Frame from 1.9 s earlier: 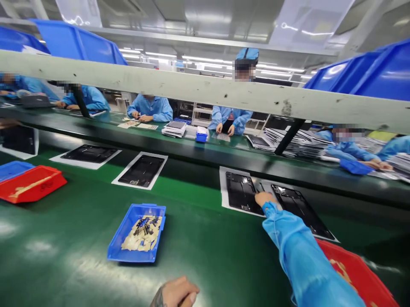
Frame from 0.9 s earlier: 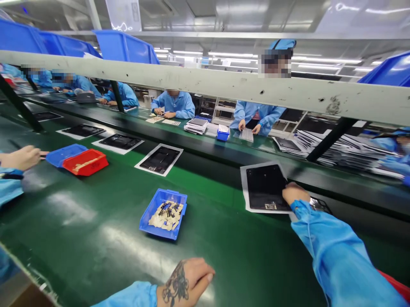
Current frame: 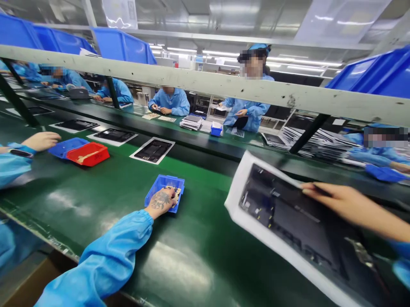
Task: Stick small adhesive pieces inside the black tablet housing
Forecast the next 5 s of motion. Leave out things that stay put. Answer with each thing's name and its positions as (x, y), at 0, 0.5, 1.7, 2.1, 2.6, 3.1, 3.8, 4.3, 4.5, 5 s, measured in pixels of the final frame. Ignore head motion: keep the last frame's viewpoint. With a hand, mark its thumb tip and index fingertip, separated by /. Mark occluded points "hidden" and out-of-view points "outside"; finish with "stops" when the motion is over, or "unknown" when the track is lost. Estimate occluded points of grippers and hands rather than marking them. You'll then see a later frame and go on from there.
black tablet housing on white sheet: (301, 229) (244, 269) (237, 267) (236, 269) (235, 281) stops
black tweezers: (320, 190) (257, 227) (284, 248) (286, 251) (292, 264) (343, 273) (330, 267) (335, 265) (337, 264) (380, 274)
small adhesive piece with yellow backing: hidden hidden hidden hidden (270, 253) (306, 251) (300, 250) (302, 250) (303, 250) (348, 254)
left hand: (177, 199)/(174, 198) (174, 195)/(171, 195) (166, 185)/(169, 182) (172, 184)/(178, 179) (268, 247)/(275, 233) (306, 248)/(294, 227) (188, 183)/(181, 180) (192, 188)/(192, 188) (247, 211)/(245, 209) (354, 253)/(347, 251)
right hand: (307, 194)/(302, 192) (255, 233)/(246, 226) (275, 244)/(270, 239) (276, 245)/(270, 240) (276, 256)/(273, 260) (320, 257)/(315, 266) (311, 255)/(303, 247) unknown

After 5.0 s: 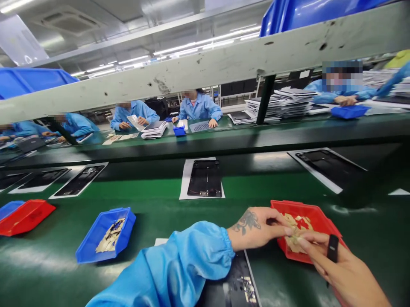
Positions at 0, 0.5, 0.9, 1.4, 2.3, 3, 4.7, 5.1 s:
black tweezers: (332, 248) (352, 256) (355, 259) (354, 257) (365, 258) (353, 261) (234, 241) (175, 270)
small adhesive piece with yellow backing: (297, 235) (310, 238) (317, 239) (316, 241) (319, 236) (318, 238) (166, 245) (164, 242)
left hand: (297, 233)/(293, 232) (315, 237)/(304, 229) (322, 240)/(307, 231) (325, 242)/(312, 243) (313, 228)/(316, 233) (318, 237)/(320, 239) (159, 244)/(173, 231) (158, 241)/(171, 228)
right hand: (300, 242)/(301, 239) (314, 243)/(313, 242) (319, 244)/(317, 245) (320, 242)/(320, 243) (331, 241)/(328, 240) (323, 243)/(318, 248) (219, 233)/(215, 219) (182, 279)/(166, 263)

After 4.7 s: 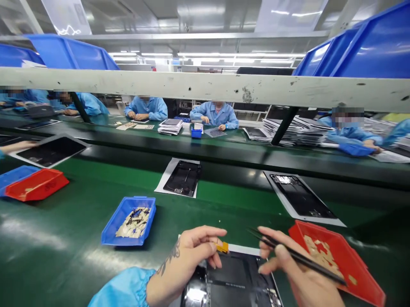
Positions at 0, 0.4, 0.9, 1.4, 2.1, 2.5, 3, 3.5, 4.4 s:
black tweezers: (296, 256) (245, 274) (231, 268) (295, 261) (224, 226) (229, 224) (227, 228) (222, 237) (220, 240)
small adhesive piece with yellow backing: (222, 247) (219, 245) (221, 249) hidden hidden hidden (196, 254) (199, 248) (199, 250)
left hand: (218, 246)/(226, 235) (214, 242)/(221, 231) (214, 247)/(223, 234) (201, 253)/(209, 232) (204, 250)/(199, 248) (201, 248)/(203, 252) (198, 253)/(198, 253) (195, 261)/(202, 255) (195, 262)/(201, 258)
right hand: (280, 246)/(265, 231) (249, 284)/(241, 265) (240, 286)/(227, 272) (277, 244)/(277, 244) (218, 221)/(221, 226) (223, 219)/(225, 225) (219, 224)/(222, 229) (213, 235)/(216, 238) (212, 239)/(214, 243)

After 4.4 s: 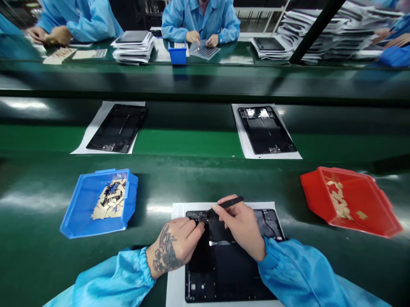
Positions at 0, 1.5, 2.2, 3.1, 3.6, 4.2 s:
black tweezers: (226, 204) (223, 211) (231, 210) (230, 205) (239, 204) (225, 219)
left hand: (197, 232)/(204, 226) (199, 226)/(200, 213) (200, 229)/(201, 215) (203, 232)/(202, 214) (206, 235)/(211, 212) (202, 234)/(209, 219)
right hand: (215, 205)/(218, 206) (212, 211)/(214, 214) (220, 208)/(221, 209) (220, 204)/(223, 204) (230, 201)/(230, 198) (213, 218)/(211, 217)

